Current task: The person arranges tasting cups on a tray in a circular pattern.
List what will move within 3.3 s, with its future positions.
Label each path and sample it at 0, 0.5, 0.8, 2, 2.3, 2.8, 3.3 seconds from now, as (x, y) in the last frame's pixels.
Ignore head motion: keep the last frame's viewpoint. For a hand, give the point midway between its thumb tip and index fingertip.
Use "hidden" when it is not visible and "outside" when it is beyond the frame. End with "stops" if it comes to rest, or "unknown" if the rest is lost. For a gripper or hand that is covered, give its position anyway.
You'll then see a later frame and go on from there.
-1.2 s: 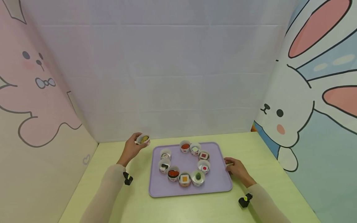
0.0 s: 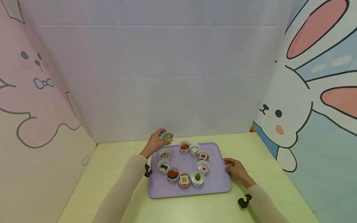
white tasting cup with yellow-topped sushi: (167, 137) (172, 140) (173, 143) (175, 148) stops
left hand: (167, 136) (172, 139) (173, 142) (174, 147) (173, 144) (168, 142) (164, 145)

